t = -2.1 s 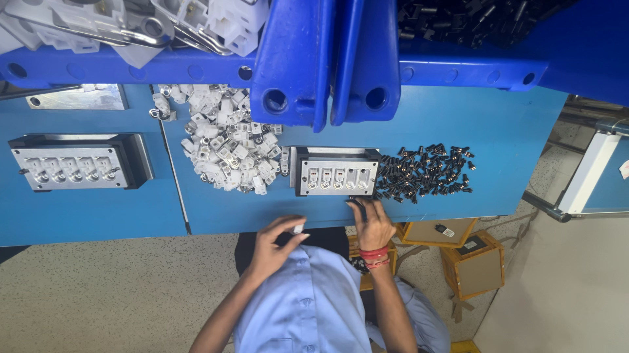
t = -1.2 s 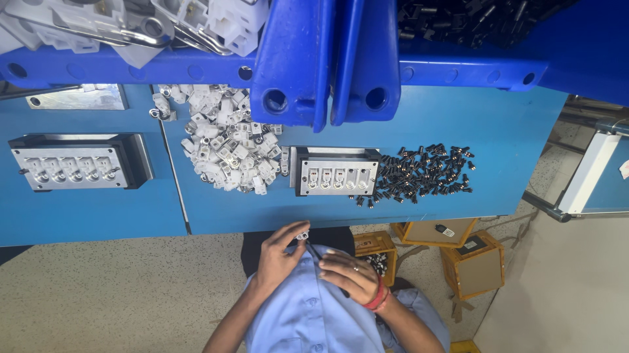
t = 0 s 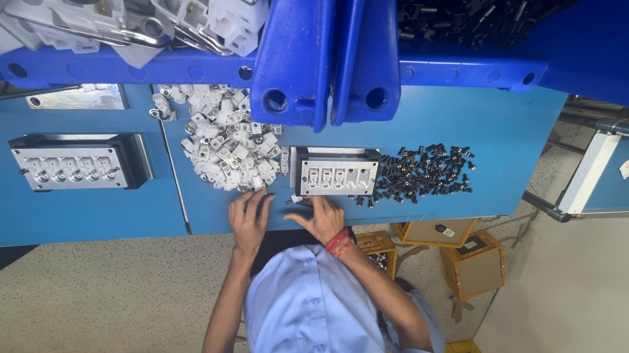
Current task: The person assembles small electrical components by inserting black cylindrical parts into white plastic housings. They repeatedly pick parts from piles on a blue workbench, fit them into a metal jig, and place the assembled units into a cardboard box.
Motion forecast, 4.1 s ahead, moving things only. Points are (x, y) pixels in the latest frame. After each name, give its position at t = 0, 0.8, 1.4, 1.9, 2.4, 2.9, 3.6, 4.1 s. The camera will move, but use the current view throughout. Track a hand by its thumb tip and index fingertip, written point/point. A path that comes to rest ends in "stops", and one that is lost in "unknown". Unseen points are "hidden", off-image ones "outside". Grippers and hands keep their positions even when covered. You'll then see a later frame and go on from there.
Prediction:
metal five-slot jig plate: (337, 177) (337, 177) (337, 177) (337, 177) (337, 177) (337, 177) (337, 177) (330, 191)
white plastic housing: (297, 198) (333, 207) (351, 176) (351, 176) (351, 176) (351, 176) (351, 176) hidden
white plastic housing: (258, 184) (282, 217) (292, 223) (301, 223) (300, 225) (299, 229) (339, 234) hidden
left hand: (270, 199)/(262, 190) (291, 221)/(287, 212) (301, 227)/(300, 213) (307, 230)/(309, 212) (303, 229)/(308, 213) (299, 235)/(308, 218) (320, 261)/(319, 217) (320, 208)/(321, 206)
right hand: (286, 216)/(309, 196) (332, 212)/(336, 203) (349, 206)/(355, 199) (317, 237)/(319, 231) (329, 255)/(323, 248) (323, 265)/(318, 256) (329, 242)/(340, 227) (362, 211)/(382, 188)

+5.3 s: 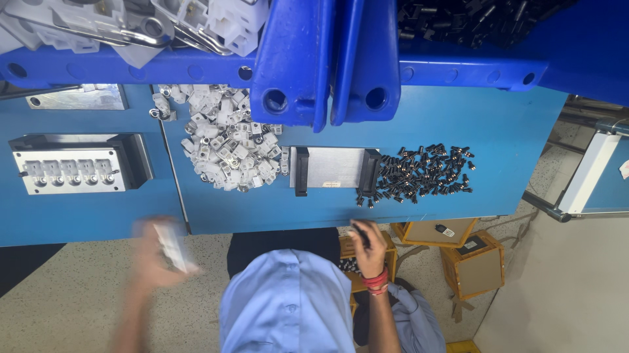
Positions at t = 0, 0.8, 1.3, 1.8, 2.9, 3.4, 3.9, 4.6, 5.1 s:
metal five-slot jig plate: (172, 245) (338, 178) stops
white plastic housing: hidden hidden hidden (317, 240) (314, 176) stops
left hand: (203, 265)/(174, 227) (303, 185)/(292, 156) (282, 186)/(276, 185) (320, 245)/(323, 232) (312, 187)/(310, 162) (289, 177)/(283, 168) (308, 234)/(312, 221) (315, 237)/(323, 223) (316, 239)/(323, 215)
right hand: (351, 231)/(353, 220) (356, 211)/(369, 200) (354, 216)/(360, 212) (320, 245)/(329, 235) (360, 255)/(363, 250) (355, 204)/(366, 197) (334, 251)/(332, 240) (338, 257)/(337, 251) (332, 249)/(332, 237)

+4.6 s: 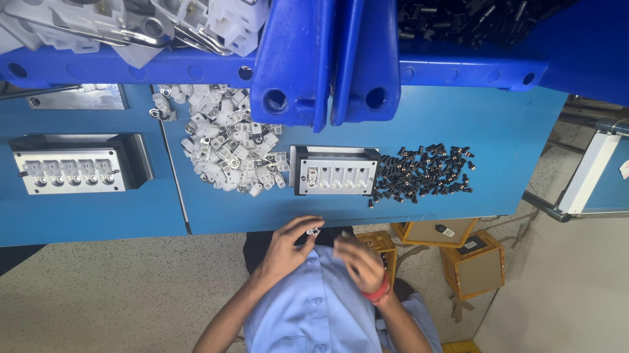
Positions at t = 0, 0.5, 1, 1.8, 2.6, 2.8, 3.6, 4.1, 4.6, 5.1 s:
white plastic housing: (313, 231) (313, 223) (325, 176) stops
white plastic housing: hidden hidden hidden (296, 223) (300, 231) (303, 232) (339, 177) stops
white plastic housing: hidden hidden hidden (275, 201) (275, 201) (275, 201) (291, 215) (300, 224) (301, 227) (303, 230)
left hand: (313, 235)/(322, 222) (315, 238)/(322, 214) (283, 183)/(285, 157) (302, 223)/(294, 222) (304, 236)/(308, 219) (305, 237)/(312, 221) (272, 222)/(287, 199) (307, 228)/(298, 220) (319, 244)/(322, 223) (301, 235)/(310, 220)
right hand: (337, 255)/(335, 250) (331, 248)/(331, 236) (319, 187)/(330, 168) (332, 234)/(338, 225) (323, 269)/(318, 258) (323, 265)/(319, 255) (328, 187)/(343, 171) (367, 213)/(375, 205) (321, 241)/(332, 233) (330, 238)/(326, 231)

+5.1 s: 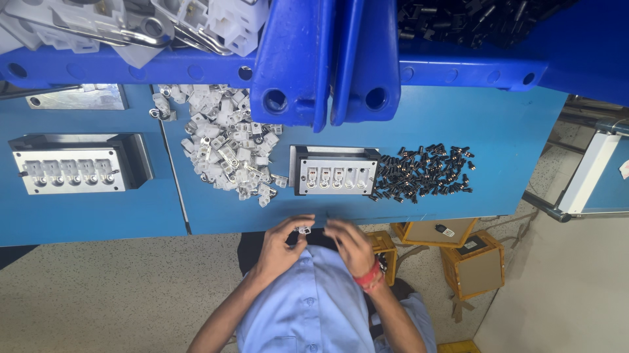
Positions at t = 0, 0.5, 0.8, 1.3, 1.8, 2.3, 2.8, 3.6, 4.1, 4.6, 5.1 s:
metal five-slot jig plate: (337, 176) (337, 176) (337, 176) (337, 176) (337, 176) (337, 176) (337, 176) (337, 176) (336, 184) (202, 212) (90, 219)
white plastic housing: (304, 230) (310, 232) (333, 226) (351, 178) (351, 178) (351, 178) (351, 178) (351, 178) hidden hidden hidden
white plastic housing: (280, 181) (280, 181) (280, 181) (296, 205) (313, 229) (312, 241) (312, 231) (368, 200) (367, 183) hidden hidden
left hand: (302, 236)/(311, 220) (311, 238)/(317, 218) (322, 265)/(320, 225) (278, 191)/(283, 178) (316, 232)/(318, 223) (312, 247)/(318, 229) (314, 237)/(320, 223) (349, 224)/(341, 201) (339, 198)/(336, 186) (208, 230)/(203, 212) (107, 238)/(106, 216)
right hand: (331, 238)/(327, 231) (326, 263)/(323, 253) (329, 230)/(338, 215) (382, 200)/(384, 191) (362, 200)/(370, 197) (315, 244)/(322, 233) (330, 266)/(328, 257) (360, 212)/(370, 194) (353, 196)/(367, 174) (234, 230)/(241, 205) (125, 237)/(128, 209)

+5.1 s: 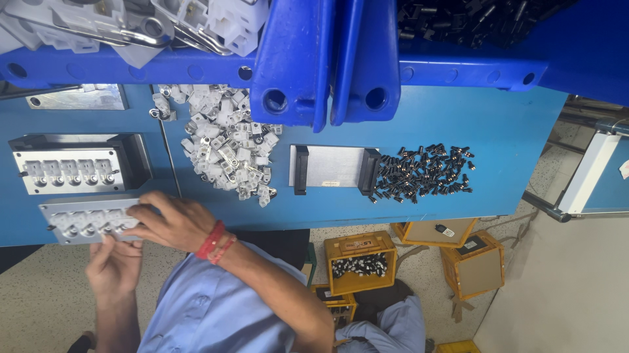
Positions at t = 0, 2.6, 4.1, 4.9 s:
metal five-slot jig plate: (94, 219) (18, 177) stops
right hand: (128, 237)/(131, 209) (413, 104)/(413, 95) (393, 143)/(398, 140) (386, 122)/(394, 114)

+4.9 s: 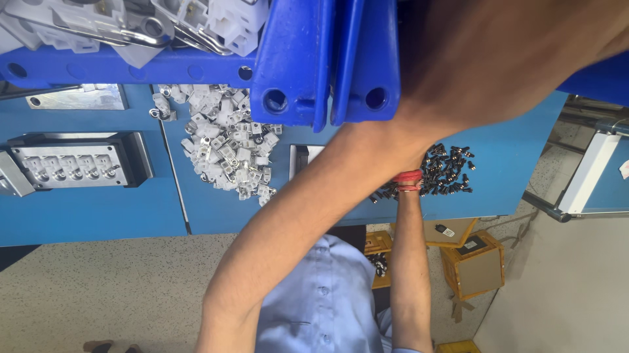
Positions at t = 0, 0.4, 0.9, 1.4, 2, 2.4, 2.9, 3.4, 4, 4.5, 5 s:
black cylindrical part: hidden hidden (382, 225) (368, 231) (348, 200) stops
black cylindrical part: hidden hidden hidden hidden hidden hidden (361, 228) (360, 205) (355, 203) stops
left hand: (508, 117)/(482, 118) (395, 187)/(387, 196) (372, 203)/(367, 216) (367, 218)/(357, 222) (317, 220)/(325, 222) (345, 233)/(343, 221) (356, 233)/(358, 227) (344, 218)/(341, 208) (334, 223)/(339, 217) (354, 237)/(354, 234) (331, 220)/(331, 209)
right hand: (384, 119)/(391, 111) (398, 169)/(400, 162) (391, 218)/(390, 210) (366, 234)/(369, 221) (392, 174)/(392, 165) (396, 83)/(401, 81) (360, 239)/(365, 228) (355, 223)/(363, 209) (390, 126)/(394, 120) (358, 241)/(360, 231) (388, 172)/(389, 169)

